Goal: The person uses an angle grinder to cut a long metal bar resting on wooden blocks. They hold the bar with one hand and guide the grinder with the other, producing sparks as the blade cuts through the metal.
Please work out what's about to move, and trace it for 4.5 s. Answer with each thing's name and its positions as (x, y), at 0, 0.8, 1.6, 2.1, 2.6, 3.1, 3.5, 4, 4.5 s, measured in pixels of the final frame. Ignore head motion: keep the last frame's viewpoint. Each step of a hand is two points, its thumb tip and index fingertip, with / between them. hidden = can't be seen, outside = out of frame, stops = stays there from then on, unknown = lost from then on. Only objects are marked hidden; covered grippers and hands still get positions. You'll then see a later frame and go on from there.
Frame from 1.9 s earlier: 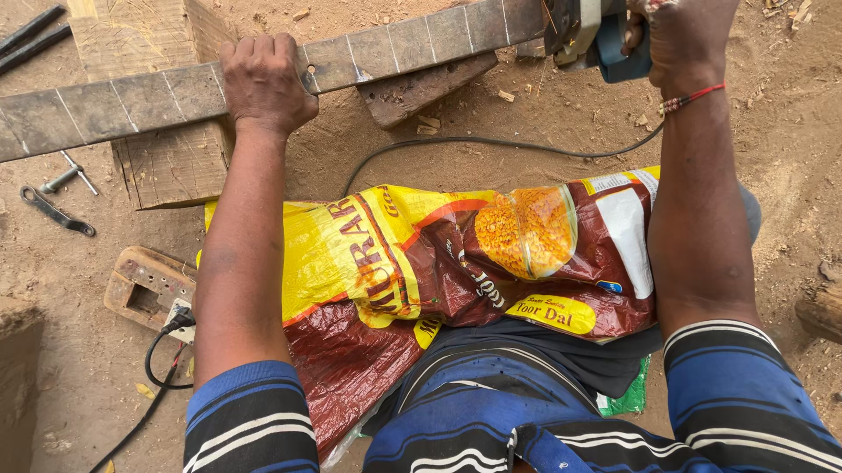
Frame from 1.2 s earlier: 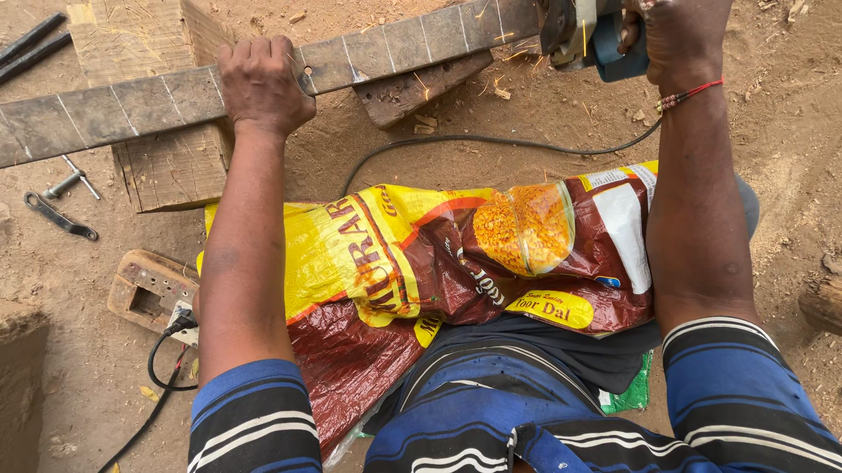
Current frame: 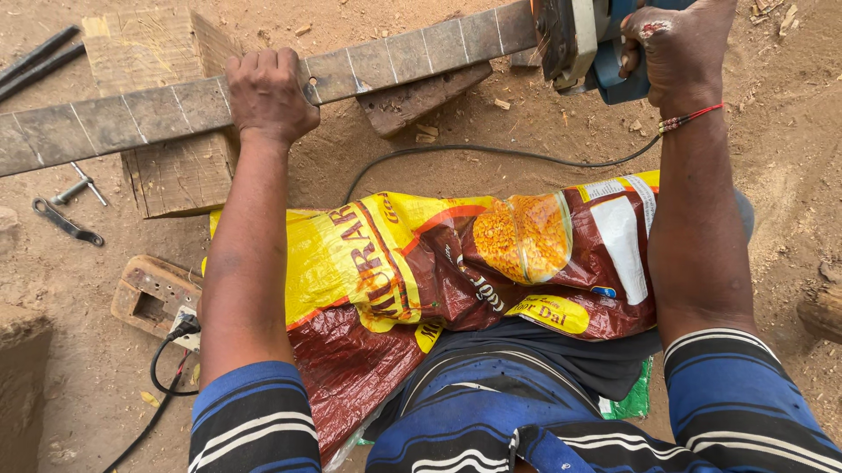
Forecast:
right hand: (630, 24)/(643, 16) (627, 13)/(624, 11) (615, 7)/(616, 3) (619, 10)/(618, 4) (632, 20)/(636, 18) (634, 21)/(629, 18) (619, 14)/(621, 15) (616, 12)/(615, 14) (620, 17)/(620, 20)

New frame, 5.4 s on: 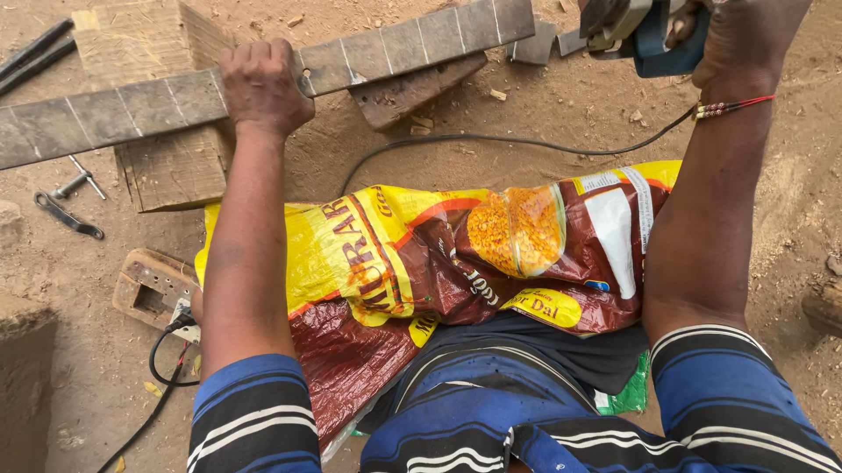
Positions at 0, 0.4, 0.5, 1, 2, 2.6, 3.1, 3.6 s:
blue angle grinder: (647, 29) (633, 50) (628, 52) (640, 43) (653, 16) outside (716, 1) outside
long chalk-marked metal bar: (253, 87) (247, 89) (244, 94) (282, 92) (279, 77) (278, 62) (299, 89) (306, 82)
small brown block with holes: (416, 84) (416, 84) (416, 84) (416, 84) (459, 70) (462, 24) (462, 24) (472, 19)
left hand: (278, 66)/(279, 67) (271, 68)/(275, 71) (278, 69)/(280, 68) (325, 97)/(335, 30) (512, 118)/(476, 107) (328, 42)/(322, 24) (321, 94)/(321, 66) (507, 84)/outside
right hand: outside (697, 6)/(692, 19) (695, 15)/(689, 29) (685, 12)/(678, 28) outside/(705, 8) outside/(728, 11) outside/(780, 17) outside/(796, 0)

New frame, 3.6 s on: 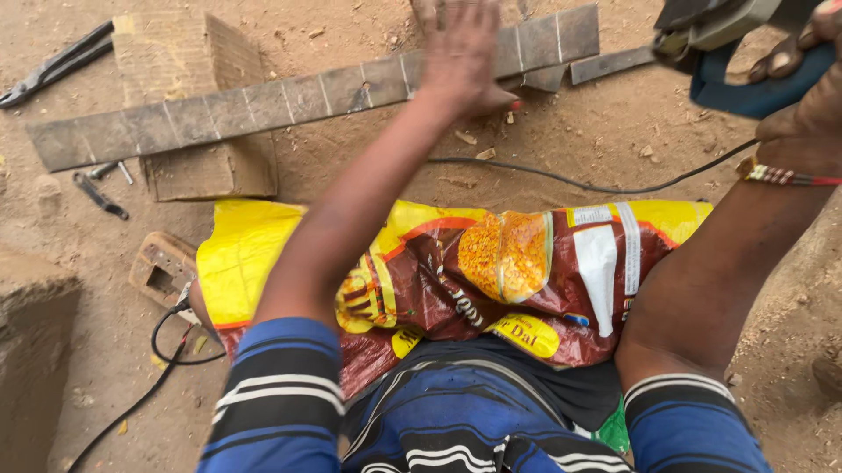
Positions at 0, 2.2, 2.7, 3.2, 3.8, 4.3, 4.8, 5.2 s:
blue angle grinder: (739, 42) hidden hidden outside outside outside outside outside
long chalk-marked metal bar: (322, 95) (341, 105) (345, 82) (338, 84) (328, 92) stops
small brown block with holes: (487, 46) (455, 60) stops
left hand: (516, 110)/outside (390, 133)/(380, 79) (366, 64)/(360, 49) (371, 76)/(367, 62) (362, 74)/(363, 72) (367, 75)/(366, 72) stops

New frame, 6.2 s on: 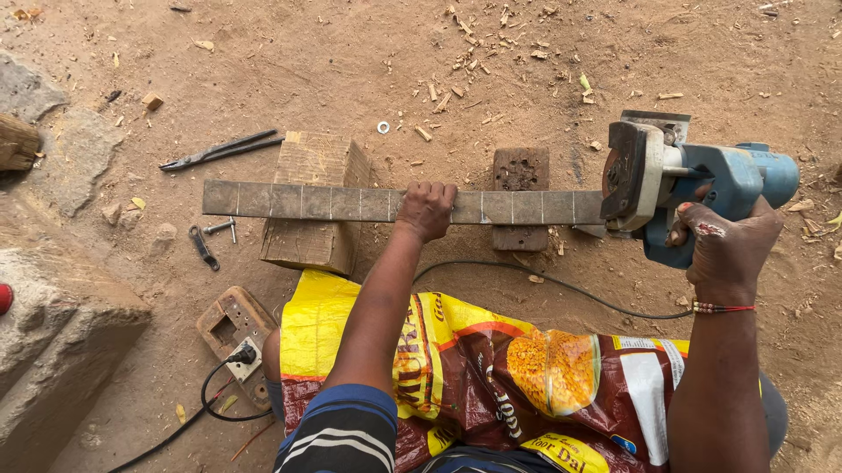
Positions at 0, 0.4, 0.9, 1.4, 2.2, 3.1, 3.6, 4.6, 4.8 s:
blue angle grinder: (697, 177) (703, 174) (687, 179) (655, 199) (648, 197) (648, 198) (647, 197) (645, 209) (646, 210)
long chalk-marked metal bar: (412, 205) (413, 205) (403, 208) (385, 207) (392, 207) stops
right hand: (685, 202)/(698, 197) (691, 202)/(703, 191) (687, 204)/(725, 182) (657, 214)/(664, 205) (652, 209)/(661, 201) (650, 208)/(659, 201) (650, 212)/(661, 203) (649, 222)/(658, 217) (650, 223)/(661, 220)

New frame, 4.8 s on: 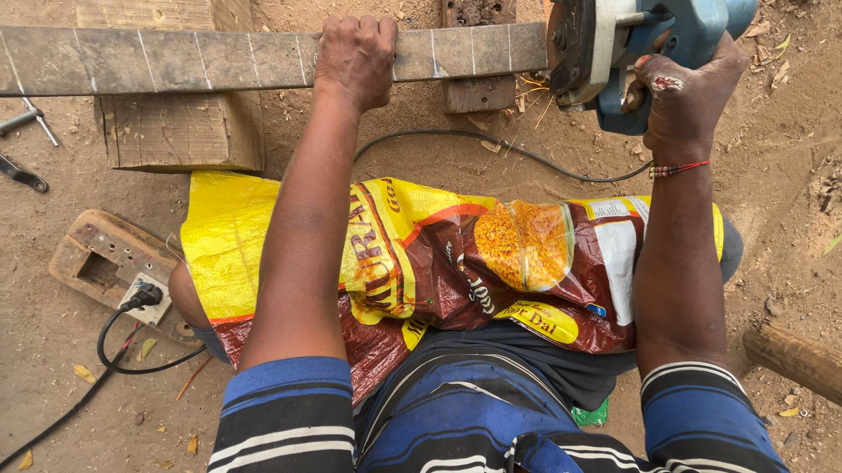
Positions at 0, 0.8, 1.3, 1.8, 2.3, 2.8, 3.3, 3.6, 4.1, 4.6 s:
blue angle grinder: (645, 39) (638, 59) (644, 61) (647, 27) (652, 9) outside (630, 84) (648, 87) (711, 76) (712, 63)
left hand: (374, 56)/(371, 41) (373, 49)/(373, 44) (378, 64)/(378, 33) (371, 52)/(377, 41) (365, 50)/(369, 46) (373, 57)/(374, 38) (366, 56)/(377, 33) (375, 69)/(379, 61) (372, 61)/(376, 48) (358, 62)/(364, 39)
right hand: (647, 58)/(661, 52) (641, 85)/(653, 75) (642, 91)/(654, 64) (636, 51)/(647, 45) (635, 34)/(645, 28) outside (665, 63)/(674, 71) (686, 74)/(701, 73) (742, 60)/(755, 52) (745, 68)/(773, 52)

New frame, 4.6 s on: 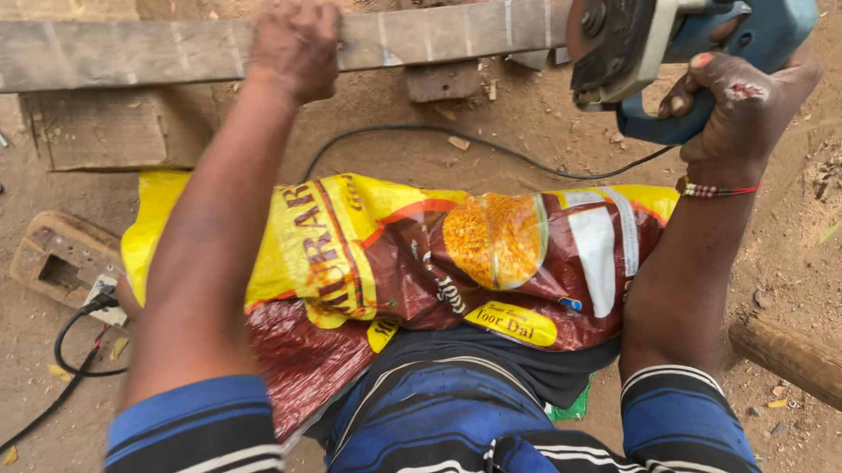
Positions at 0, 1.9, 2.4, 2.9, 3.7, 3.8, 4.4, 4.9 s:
blue angle grinder: (684, 46) (622, 53) (619, 53) (624, 48) (655, 40) (654, 43) (644, 19) (641, 7)
right hand: (719, 51)/(750, 33) (654, 27)/(677, 19) (653, 33)/(684, 14) (647, 35)/(660, 34) (659, 68)/(676, 53) (657, 70)/(673, 54) (643, 47)/(658, 39) (639, 32)/(657, 22)

